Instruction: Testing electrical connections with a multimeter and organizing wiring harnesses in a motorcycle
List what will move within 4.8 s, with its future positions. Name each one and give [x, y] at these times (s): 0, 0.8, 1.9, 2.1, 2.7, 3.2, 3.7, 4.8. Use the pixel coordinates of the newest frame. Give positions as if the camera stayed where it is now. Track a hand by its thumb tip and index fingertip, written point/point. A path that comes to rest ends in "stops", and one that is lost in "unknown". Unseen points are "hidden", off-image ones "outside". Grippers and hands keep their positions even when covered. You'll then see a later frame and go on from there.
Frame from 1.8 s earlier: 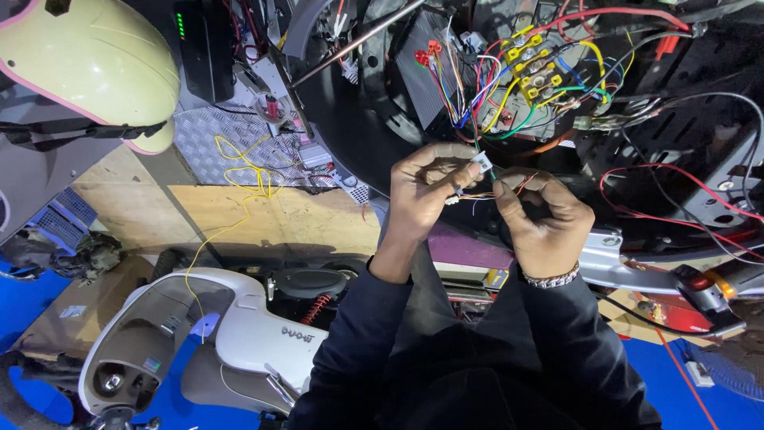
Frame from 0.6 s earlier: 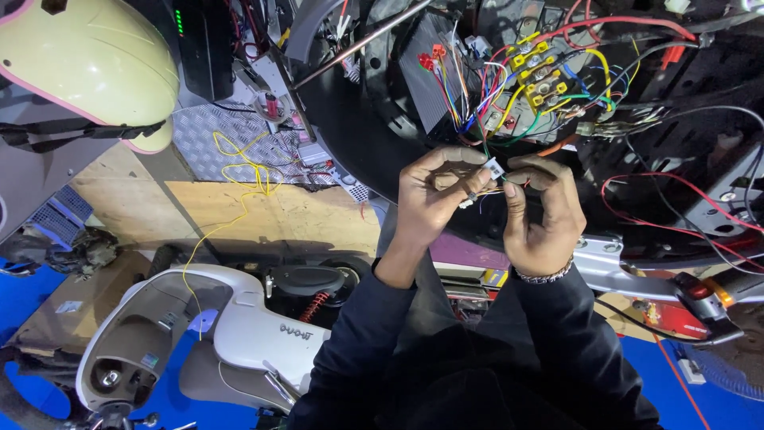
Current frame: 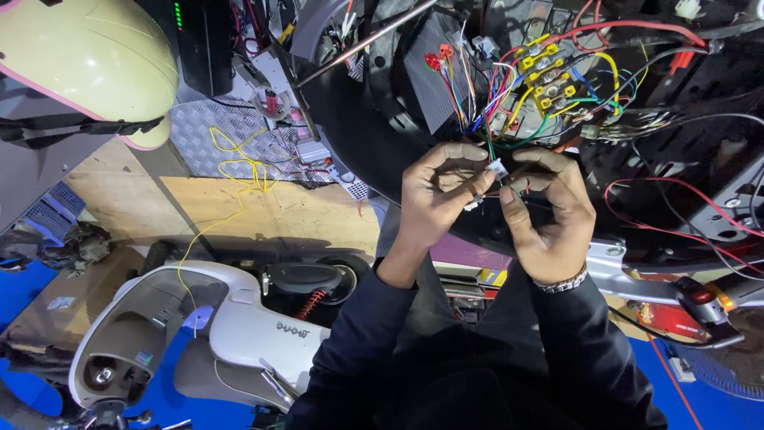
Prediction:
left hand: [491, 175]/[481, 152] [491, 165]/[483, 154] stops
right hand: [504, 184]/[511, 188] [506, 184]/[506, 195] [509, 176]/[508, 180] [504, 172]/[506, 180] [520, 186]/[522, 189] [503, 182]/[510, 185] [512, 181]/[508, 183] [495, 172]/[501, 177]

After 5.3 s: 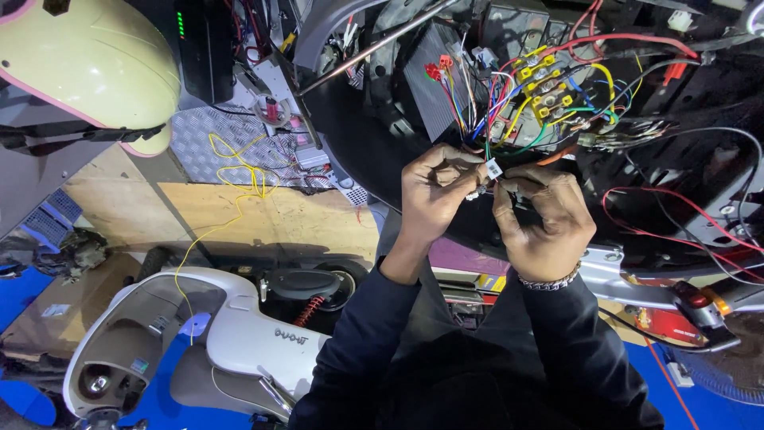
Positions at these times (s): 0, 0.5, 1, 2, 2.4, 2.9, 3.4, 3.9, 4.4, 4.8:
left hand: [493, 169]/[484, 161] [486, 167]/[478, 160] [490, 168]/[481, 160] [492, 169]/[483, 159] [496, 169]/[486, 159] [496, 168]/[489, 155] [498, 166]/[490, 145] [499, 166]/[494, 153] [497, 167]/[492, 154] [496, 168]/[480, 152]
right hand: [494, 180]/[503, 186] [524, 186]/[527, 186] [525, 184]/[531, 182] [501, 182]/[515, 175] [510, 177]/[511, 187] [508, 176]/[511, 183] [510, 175]/[511, 184] [516, 172]/[511, 183] [512, 171]/[511, 183] [506, 170]/[508, 171]

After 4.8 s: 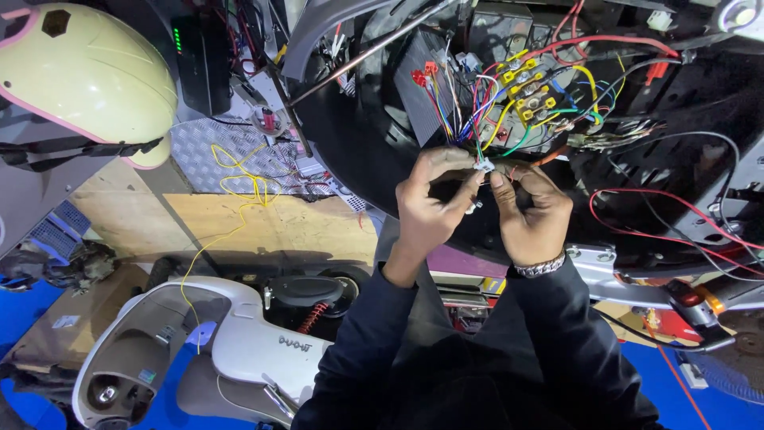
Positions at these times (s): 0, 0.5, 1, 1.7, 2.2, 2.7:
left hand: [482, 170]/[466, 154] [483, 164]/[475, 163] [475, 172]/[471, 170] [478, 165]/[473, 157] [479, 165]/[475, 162] [475, 166]/[467, 164]
right hand: [495, 172]/[496, 173] [487, 170]/[490, 170] [486, 171]/[491, 170] [496, 179]/[501, 184] [508, 194]/[511, 189] [501, 191]/[504, 194]

